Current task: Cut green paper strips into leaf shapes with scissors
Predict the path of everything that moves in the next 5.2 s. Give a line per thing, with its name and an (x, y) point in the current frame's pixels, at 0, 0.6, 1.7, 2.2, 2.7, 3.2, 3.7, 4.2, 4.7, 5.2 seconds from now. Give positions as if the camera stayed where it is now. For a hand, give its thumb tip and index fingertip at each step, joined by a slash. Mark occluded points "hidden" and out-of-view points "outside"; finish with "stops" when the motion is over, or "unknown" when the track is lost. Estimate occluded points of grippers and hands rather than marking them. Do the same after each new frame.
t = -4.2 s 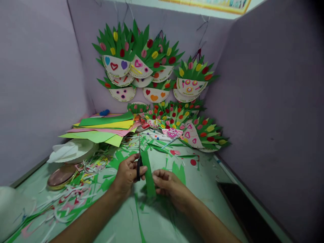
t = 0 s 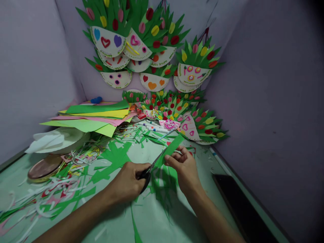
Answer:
green paper strip: (170, 151) (165, 156) (162, 161) (162, 161) (159, 165) (158, 165) (159, 168) (157, 171) (156, 171) (158, 166)
left hand: (151, 180)/(155, 183) (149, 180)/(158, 174) (148, 181)/(156, 179) (148, 180)/(156, 180) (150, 181)/(158, 177) (149, 180)/(159, 174) (152, 182)/(158, 181) (150, 180)/(155, 178) (150, 181)/(156, 180) (152, 176)/(156, 169)
right hand: (165, 155)/(173, 148) (164, 156)/(172, 149) (164, 156)/(173, 151) (164, 156)/(173, 151) (164, 156)/(173, 151) (163, 157)/(173, 153) (166, 155)/(175, 150) (162, 158)/(171, 153) (162, 158)/(171, 153) (156, 161)/(165, 155)

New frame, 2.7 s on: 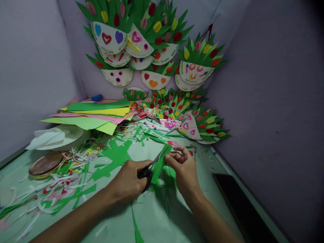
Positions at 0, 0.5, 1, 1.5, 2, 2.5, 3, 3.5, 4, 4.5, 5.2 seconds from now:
black-handled scissors: (150, 167) (151, 167) (152, 169) (151, 167) (151, 167) (148, 164) (144, 159) (140, 153) (147, 161) (152, 167) (151, 168)
green paper strip: (160, 163) (160, 164) (160, 167) (158, 170) (157, 169) (159, 165) (150, 178) (160, 155) (178, 146) stops
left hand: (151, 179)/(159, 175) (150, 178)/(160, 172) (153, 180)/(159, 179) (151, 178)/(156, 176) (151, 179)/(157, 178) (153, 174)/(157, 168) unknown
right hand: (165, 154)/(174, 149) (165, 155)/(174, 151) (167, 154)/(176, 149) (163, 157)/(172, 152) (163, 157)/(172, 151) (157, 159)/(167, 154) (154, 180)/(154, 165) (157, 162)/(163, 151) (167, 153)/(173, 148) (166, 154)/(173, 145) (166, 154)/(173, 145)

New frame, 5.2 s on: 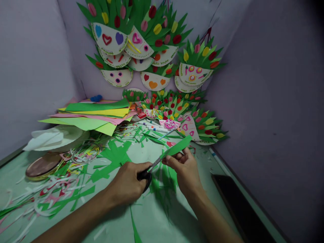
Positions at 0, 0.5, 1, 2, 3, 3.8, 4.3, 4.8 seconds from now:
green paper strip: (177, 148) (176, 147) (174, 149) (170, 152) (166, 155) (162, 160) (160, 162) (160, 163)

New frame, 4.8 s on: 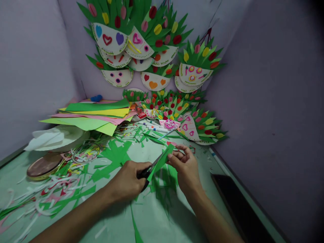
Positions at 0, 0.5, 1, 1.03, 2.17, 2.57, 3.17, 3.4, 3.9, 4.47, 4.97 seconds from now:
black-handled scissors: (150, 168) (149, 168) (150, 168) (149, 167) (150, 166) (142, 154) (151, 169) (151, 168) (150, 168) (150, 169) (144, 158)
green paper strip: (160, 163) (159, 164) (159, 164) (159, 164) (158, 168) (168, 156) (161, 163) (161, 163) (160, 164) stops
left hand: (147, 181)/(156, 181) (147, 178)/(154, 176) (148, 179)/(155, 177) (148, 179)/(155, 177) (152, 180)/(158, 173) (152, 164)/(146, 153) (148, 177)/(156, 164) (147, 178)/(156, 166) (146, 179)/(157, 167) (145, 180)/(158, 174) (153, 168)/(150, 158)
right hand: (167, 154)/(176, 147) (164, 157)/(174, 150) (165, 157)/(174, 150) (165, 157)/(174, 150) (165, 157)/(174, 150) (179, 148)/(188, 146) (169, 154)/(179, 151) stops

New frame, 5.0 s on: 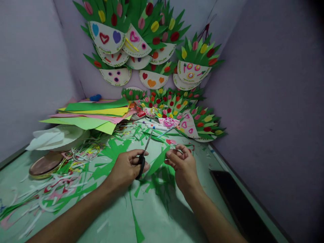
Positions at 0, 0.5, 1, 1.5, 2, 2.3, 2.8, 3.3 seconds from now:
black-handled scissors: (143, 155) (146, 157) (151, 164) (150, 164) (149, 165) (141, 152) (150, 164) (149, 164)
green paper strip: (158, 163) (156, 161) (162, 156) (161, 157) (160, 158) (163, 155) (170, 150) (169, 151)
left hand: (152, 165)/(149, 156) (152, 167)/(150, 156) (145, 174)/(151, 170) (145, 174)/(152, 171) (143, 176)/(153, 175) (148, 162)/(147, 154) (144, 174)/(151, 172) (144, 172)/(152, 170)
right hand: (168, 151)/(177, 148) (158, 157)/(168, 150) (164, 153)/(174, 146) (163, 154)/(174, 147) (163, 154)/(174, 148) (169, 149)/(178, 146) (173, 147)/(182, 145) (171, 148)/(181, 145)

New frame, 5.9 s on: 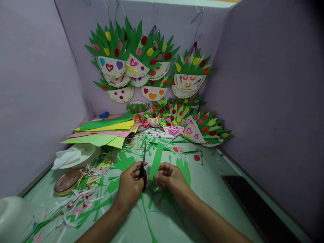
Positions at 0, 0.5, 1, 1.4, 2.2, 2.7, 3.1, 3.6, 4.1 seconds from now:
black-handled scissors: (143, 167) (155, 179) stops
green paper strip: (156, 161) (178, 146) (173, 150) (174, 152) (176, 153) stops
left hand: (153, 174)/(147, 164) (154, 190)/(157, 179) (152, 191)/(157, 185) (153, 193)/(160, 182) (156, 193)/(161, 183) (156, 192)/(161, 187) (155, 190)/(160, 192) stops
right hand: (153, 176)/(159, 171) (170, 158)/(178, 152) (164, 163)/(171, 159) (166, 164)/(174, 162) (166, 165)/(172, 160) (167, 164)/(175, 163) (166, 164)/(174, 162) (169, 160)/(175, 155) (168, 161)/(174, 156)

